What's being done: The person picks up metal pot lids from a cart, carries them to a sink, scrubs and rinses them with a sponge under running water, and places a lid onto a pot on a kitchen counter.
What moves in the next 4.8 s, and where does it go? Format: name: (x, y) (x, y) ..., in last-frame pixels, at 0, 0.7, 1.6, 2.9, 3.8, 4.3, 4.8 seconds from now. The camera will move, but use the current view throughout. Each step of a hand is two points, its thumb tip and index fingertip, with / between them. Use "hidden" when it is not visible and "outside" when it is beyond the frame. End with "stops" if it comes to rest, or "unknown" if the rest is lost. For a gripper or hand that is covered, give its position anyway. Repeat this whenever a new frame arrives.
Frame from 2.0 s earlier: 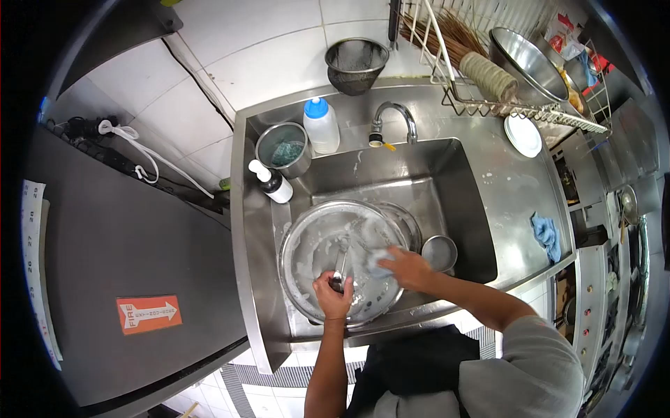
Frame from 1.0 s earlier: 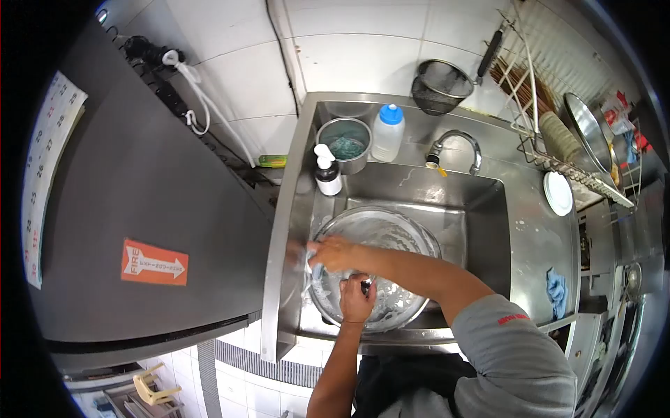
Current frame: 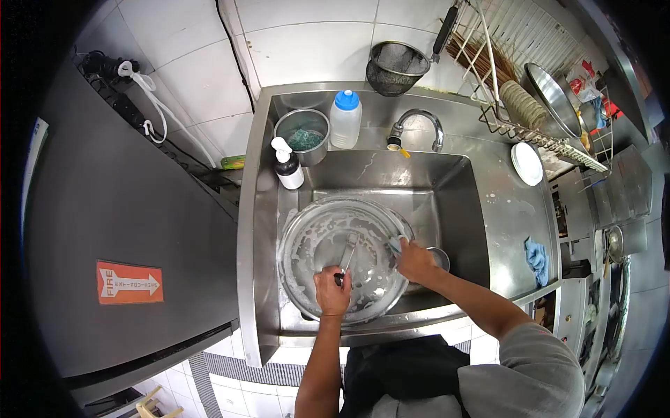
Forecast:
large metal pot lid: (343, 261) (314, 236) (353, 247) (337, 266) stops
light blue sponge: (396, 248) (340, 239) (362, 224) (349, 244) (365, 242) (344, 231) (340, 217)
left hand: (348, 273)/(338, 270) (323, 263)/(315, 253) (349, 255)/(349, 229) (331, 263)/(339, 254) stops
right hand: (398, 257)/(403, 240) (338, 238)/(342, 230) (360, 218)/(355, 223) (368, 258)/(351, 250) (383, 262)/(366, 249) (351, 234)/(336, 230) (357, 224)/(337, 212)

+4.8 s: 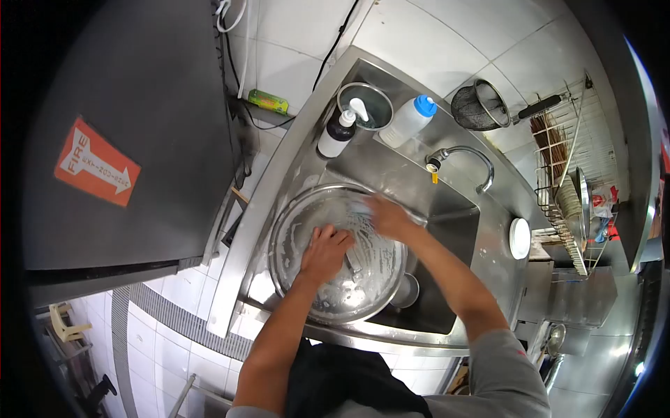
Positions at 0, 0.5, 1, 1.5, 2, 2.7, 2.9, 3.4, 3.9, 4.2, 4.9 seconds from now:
large metal pot lid: (338, 253) (341, 254) (350, 248) (355, 252) (353, 254) (353, 256) stops
light blue sponge: (362, 207) (399, 260) (360, 202) (362, 200) (336, 210) (381, 234) (361, 221) (372, 293) (388, 235) (306, 207) (386, 228)
left hand: (341, 249)/(351, 244) (345, 248)/(354, 244) (345, 247)/(356, 241) (346, 250)/(357, 245) (341, 251)/(352, 246) (341, 254)/(354, 248) (340, 253)/(355, 248) (343, 254)/(355, 247) (342, 254)/(354, 248) (351, 259)/(357, 249) (352, 254)/(352, 250)
right hand: (375, 222)/(362, 200) (392, 263)/(403, 244) (366, 220)/(365, 194) (360, 223)/(360, 201) (354, 226)/(340, 217) (388, 251)/(375, 241) (365, 237)/(355, 227) (378, 308)/(372, 293) (388, 244)/(389, 228) (313, 214)/(307, 206) (390, 237)/(393, 225)

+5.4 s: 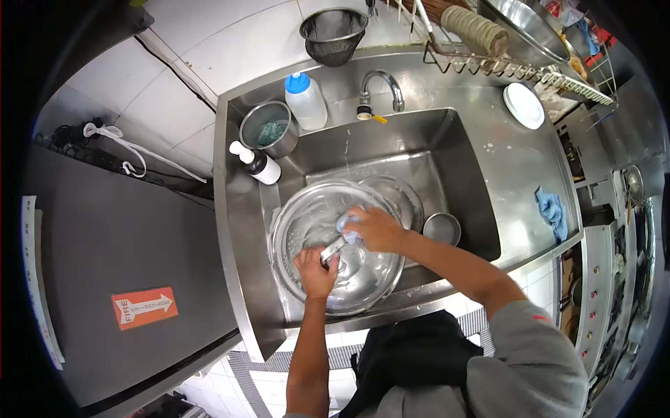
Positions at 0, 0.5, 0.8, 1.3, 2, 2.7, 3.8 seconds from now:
light blue sponge: (349, 228) (373, 226) (350, 257) (348, 259) (346, 263) (340, 268) (351, 283)
left hand: (335, 256)/(325, 251) (328, 251)/(320, 250) (317, 256)/(317, 258) (318, 259)/(319, 259) (317, 258)/(316, 258) (318, 255)/(316, 253) (321, 253)/(317, 254)
right hand: (366, 239)/(348, 233) (375, 240)/(370, 225) (350, 275)/(340, 259) (347, 277)/(340, 260) (350, 277)/(343, 261) (350, 281)/(335, 265) (370, 288)/(350, 279)

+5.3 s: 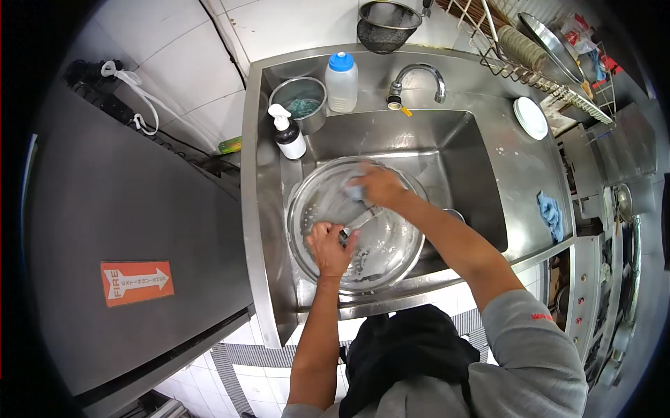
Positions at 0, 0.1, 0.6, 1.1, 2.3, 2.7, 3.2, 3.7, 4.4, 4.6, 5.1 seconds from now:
light blue sponge: (356, 189) (382, 192) (355, 239) (366, 240) (352, 287) (423, 232) (374, 163) (388, 189) (391, 264) (403, 231) (359, 182)
left hand: (355, 234)/(343, 229) (353, 232)/(342, 228) (341, 229)/(341, 230) (340, 230)/(343, 230) (356, 234)/(343, 228) (353, 234)/(343, 227) stops
right hand: (369, 200)/(349, 196) (389, 202)/(372, 187) (381, 245)/(360, 227) (378, 252)/(369, 231) (367, 298)/(354, 288) (422, 250)/(414, 240) (385, 173)/(374, 163) (403, 197)/(387, 180) (401, 272)/(386, 267) (410, 242)/(394, 234) (374, 182)/(356, 173)

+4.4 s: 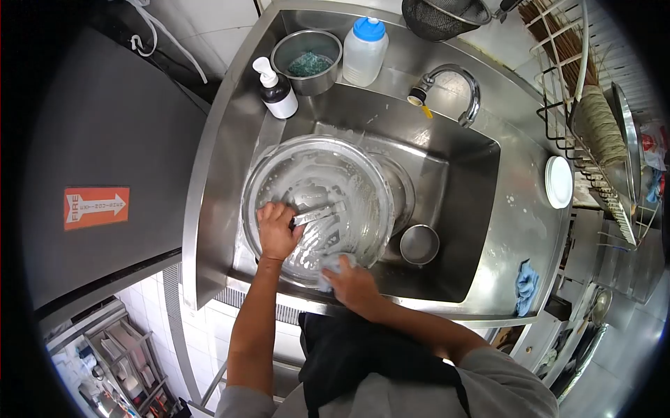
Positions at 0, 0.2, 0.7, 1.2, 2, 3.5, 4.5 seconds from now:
light blue sponge: (332, 270) (359, 242) (334, 172) (290, 179) (328, 151) (337, 258) (333, 210)
left hand: (301, 226)/(294, 217) (301, 226)/(293, 216) (302, 226)/(294, 216) (302, 228)/(294, 218) (301, 229)/(294, 217) (302, 226)/(295, 215) (287, 218)/(294, 217)
right hand: (339, 283)/(325, 271) (361, 257)/(348, 241) (350, 178)/(334, 161) (307, 177)/(290, 172) (335, 160)/(332, 148) (345, 268)/(343, 248) (326, 234)/(319, 208)

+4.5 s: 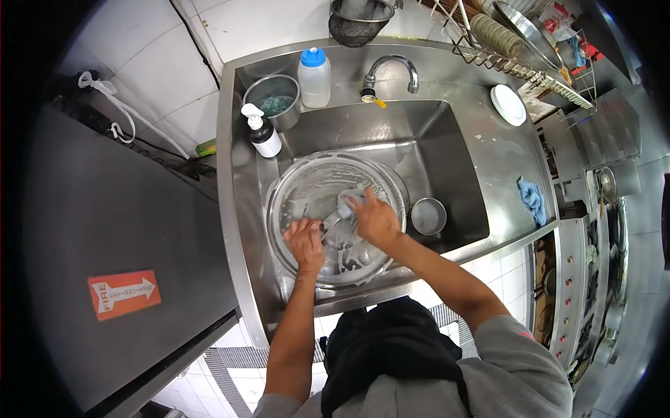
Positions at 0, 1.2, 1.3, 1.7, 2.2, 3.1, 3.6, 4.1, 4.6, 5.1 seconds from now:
large metal pot lid: (335, 219) (348, 225) (349, 233) (371, 227) (366, 207) (336, 222) (320, 220) (331, 221) stops
light blue sponge: (350, 203) (352, 227) (363, 226) (429, 208) (423, 215) (376, 188) (354, 215) (353, 210) (347, 207) (350, 216)
left hand: (316, 225)/(320, 225) (349, 218)/(328, 227) (358, 223)/(338, 229) (360, 227)/(350, 230) (351, 216)/(347, 230) (345, 222)/(335, 229) (345, 221)/(336, 201) (347, 228)/(335, 213) (334, 211)/(326, 198) (330, 211)/(341, 205)
right hand: (353, 226)/(338, 206) (360, 241)/(346, 234) (370, 243)/(353, 233) (433, 210)/(427, 197) (416, 221)/(420, 212) (382, 197)/(372, 177) (363, 227)/(352, 206) (350, 211)/(343, 198) (348, 217)/(335, 205) (350, 229)/(340, 209)

